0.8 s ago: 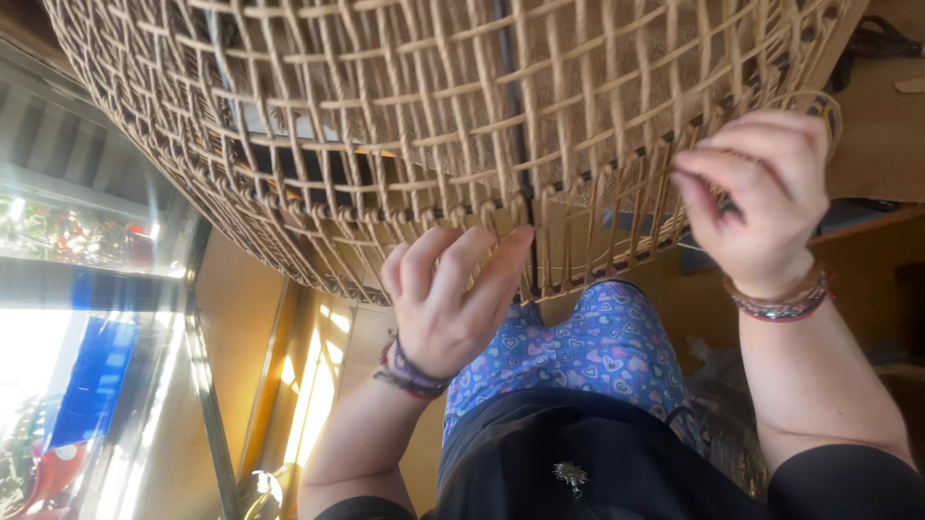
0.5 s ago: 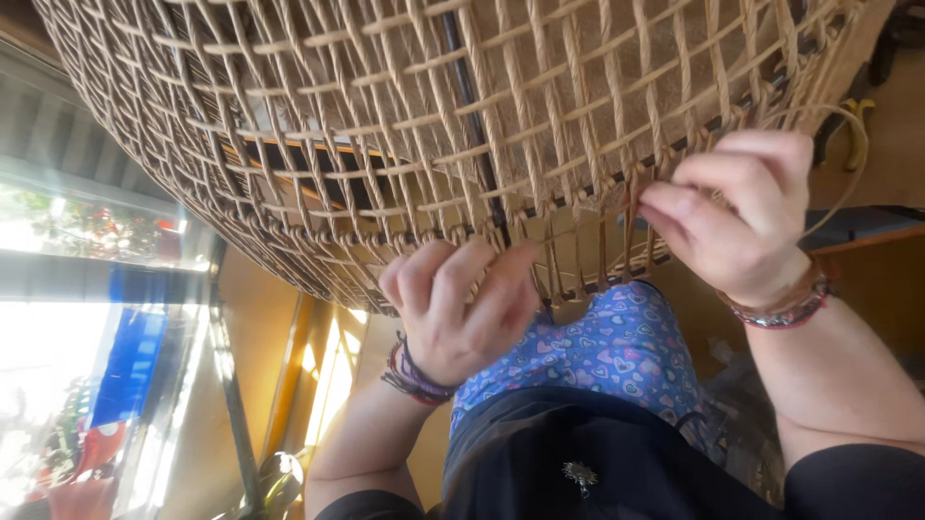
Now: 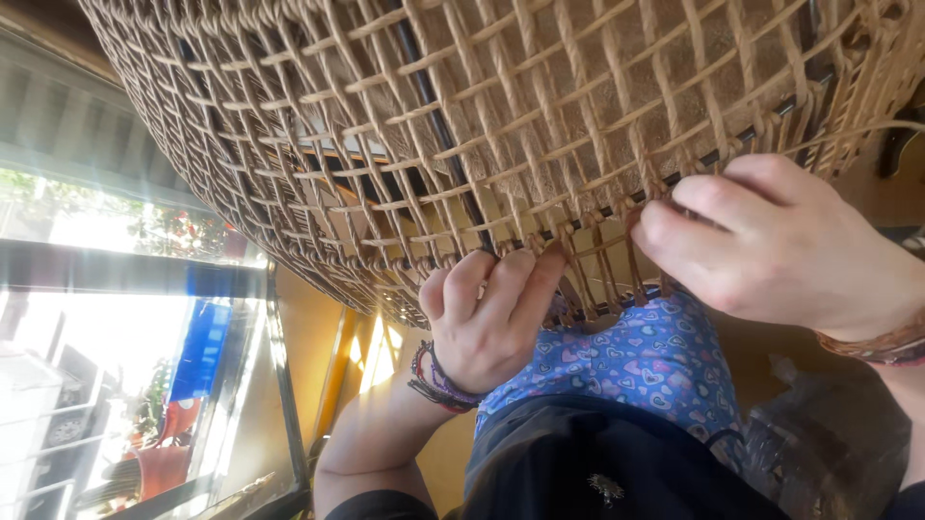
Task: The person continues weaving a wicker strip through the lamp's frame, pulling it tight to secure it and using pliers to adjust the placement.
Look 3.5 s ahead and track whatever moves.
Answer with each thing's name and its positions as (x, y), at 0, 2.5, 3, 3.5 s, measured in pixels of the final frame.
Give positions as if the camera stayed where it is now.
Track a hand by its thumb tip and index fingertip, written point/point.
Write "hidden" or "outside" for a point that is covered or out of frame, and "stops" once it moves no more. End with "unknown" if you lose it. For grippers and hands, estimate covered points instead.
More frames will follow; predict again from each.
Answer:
long tan wicker strip: (824, 139) hidden hidden (764, 256)
left hand: (545, 255)/(554, 257) (227, 333)/(271, 265) (305, 373)/(320, 309) (338, 410)/(364, 313)

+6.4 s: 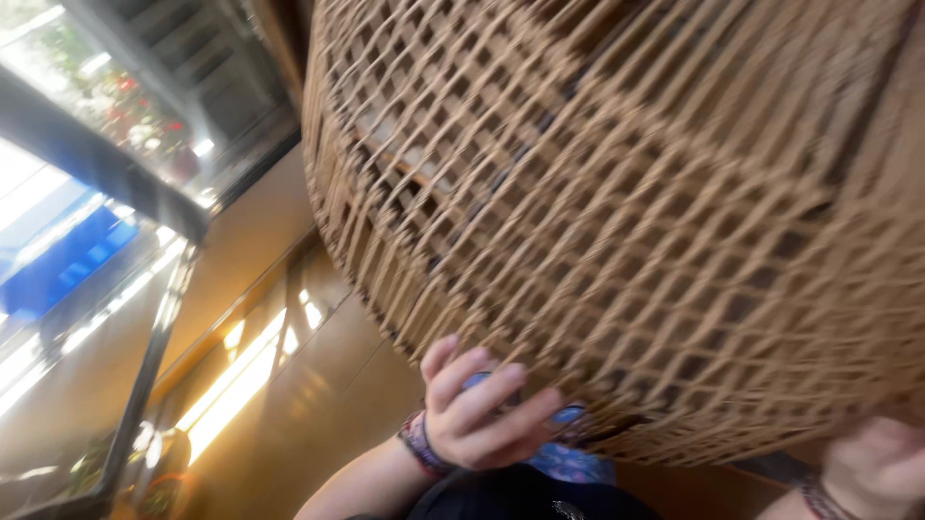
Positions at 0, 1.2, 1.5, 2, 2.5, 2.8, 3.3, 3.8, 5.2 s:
large woven wicker lampshade: (622, 202) (667, 146) (659, 143) (631, 202) (595, 250) (576, 263) (556, 296) stops
long tan wicker strip: hidden hidden hidden hidden hidden hidden (527, 386) (539, 419) (517, 496)
left hand: (548, 431)/(559, 394) (439, 315)/(408, 224) (352, 167)/(356, 78) (425, 245)/(443, 186) (436, 293)/(410, 236) (471, 406)/(459, 360) (526, 478)/(514, 421) (552, 514)/outside (461, 490)/(478, 460)

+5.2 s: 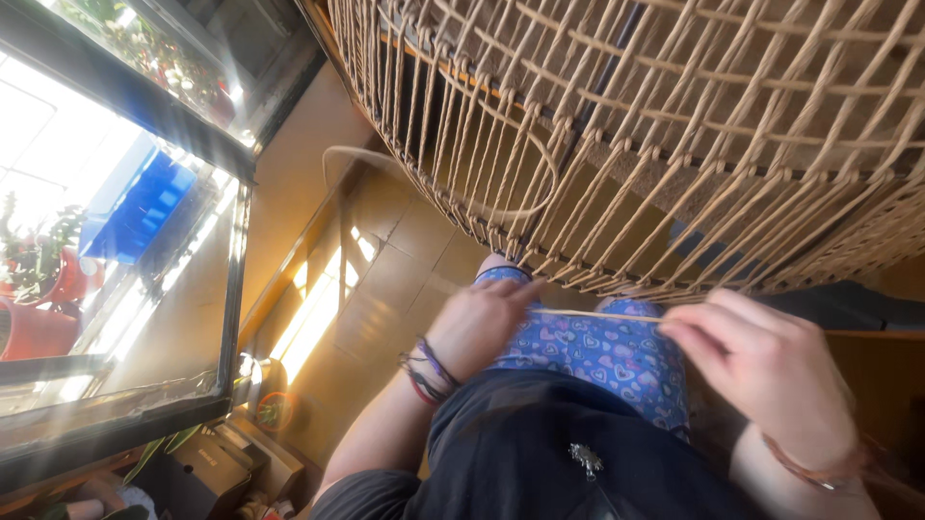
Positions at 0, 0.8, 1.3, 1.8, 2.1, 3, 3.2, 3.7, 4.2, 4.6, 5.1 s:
long tan wicker strip: (585, 313) (540, 248) (510, 233) (529, 223) (528, 215) (582, 228) (640, 277) (635, 235) (717, 266) (711, 243) (755, 246)
left hand: (527, 322)/(541, 296) (552, 326)/(571, 276) (483, 231)/(474, 226) (506, 234)/(497, 231) (506, 214)/(501, 207) (563, 228)/(555, 224) (617, 286)/(621, 254) (628, 231)/(606, 242) (700, 271)/(692, 262) (701, 256)/(689, 243) (751, 247)/(736, 256)
right hand: (656, 335)/(667, 333) (570, 317)/(575, 318) (576, 245)/(571, 237) (561, 238)/(565, 219) (563, 225)/(554, 221) (608, 236)/(602, 234) (662, 284)/(667, 287) (657, 234)/(656, 229) (740, 271)/(735, 270) (735, 255)/(736, 258) (772, 247)/(772, 238)

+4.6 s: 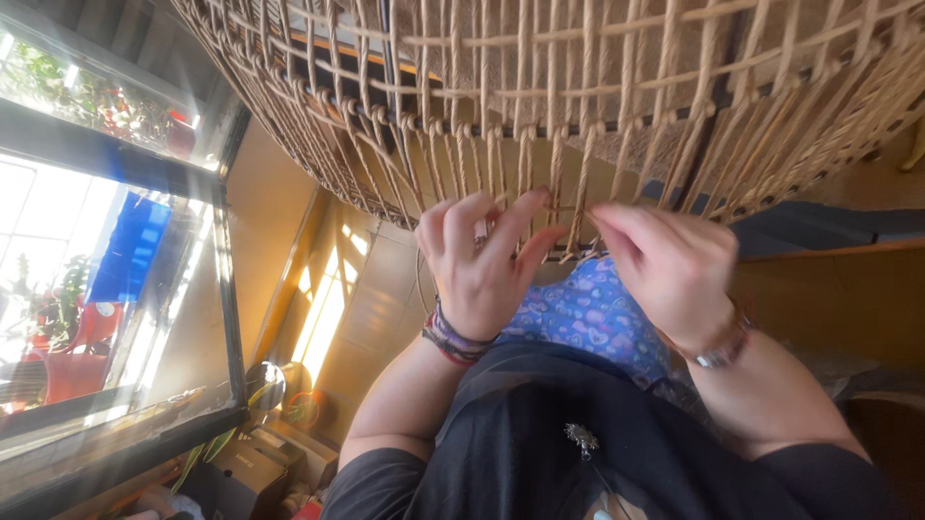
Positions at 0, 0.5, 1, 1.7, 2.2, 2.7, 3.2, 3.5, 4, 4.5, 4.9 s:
long tan wicker strip: (571, 209) (621, 203) (721, 226) (738, 190) (758, 149) (869, 127) (888, 89) outside outside (922, 173) outside
left hand: (557, 226)/(540, 215) (607, 208)/(594, 219) (706, 228)/(692, 230) (718, 218)/(672, 189) (763, 170)/(741, 186) (755, 215)/(730, 216) (623, 235)/(615, 198) (604, 232)/(609, 198) (586, 219)/(587, 186) (591, 227)/(594, 194) (584, 233)/(577, 207)
right hand: (604, 215)/(604, 219) (648, 199)/(643, 190) (740, 213)/(725, 204) (764, 195)/(761, 195) (756, 164)/(759, 151) (875, 201)/(894, 155) (879, 95)/(869, 73) outside/(893, 114) outside (903, 141)/(846, 147) outside/(921, 150)

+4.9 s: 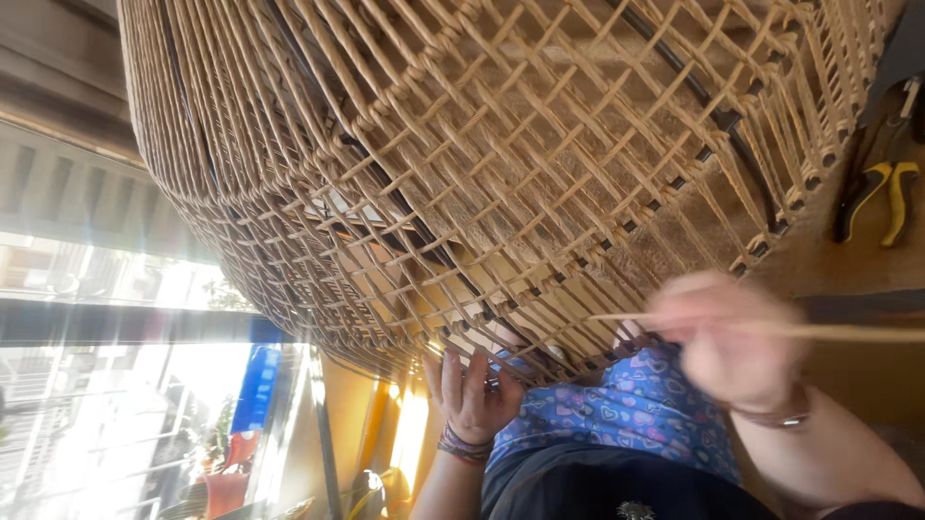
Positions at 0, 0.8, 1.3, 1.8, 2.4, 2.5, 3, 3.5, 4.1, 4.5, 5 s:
long tan wicker strip: (694, 322) (732, 287) (704, 335) (686, 296) (584, 327) (595, 319) (549, 415) (542, 409) (531, 400) (543, 412) (554, 415)
left hand: (500, 372)/(484, 355) (499, 371)/(479, 353) (508, 369)/(493, 356) (490, 396)/(472, 388) (381, 430)/(388, 389) (370, 426)/(382, 379) (334, 440)/(377, 363) (337, 456)/(389, 356) (373, 434)/(446, 367) (389, 437)/(445, 359) (329, 428)/(362, 358)
right hand: (683, 313)/(659, 315) (712, 282)/(689, 287) (636, 327)/(608, 322) (621, 332)/(634, 320) (597, 306)/(637, 304) (611, 300)/(659, 304) (642, 299)/(620, 241) unknown

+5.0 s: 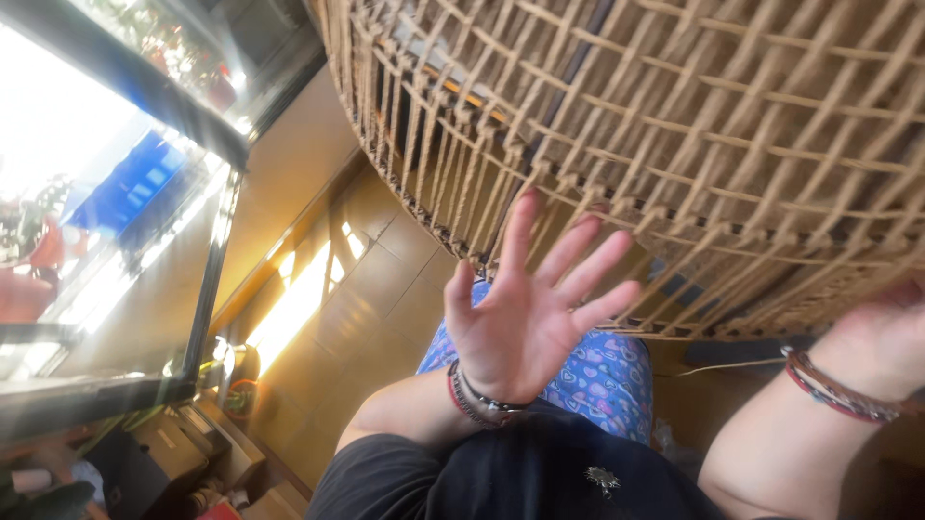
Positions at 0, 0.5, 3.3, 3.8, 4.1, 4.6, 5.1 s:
large woven wicker lampshade: (629, 144) (629, 144) (662, 44) outside (574, 22) outside (534, 102)
long tan wicker strip: (744, 364) hidden outside outside outside outside (285, 7)
left hand: (468, 268)/(532, 199) (457, 272)/(535, 198) (469, 209)/(364, 201) outside outside (400, 88)/(334, 14) (377, 147)/(367, 68)

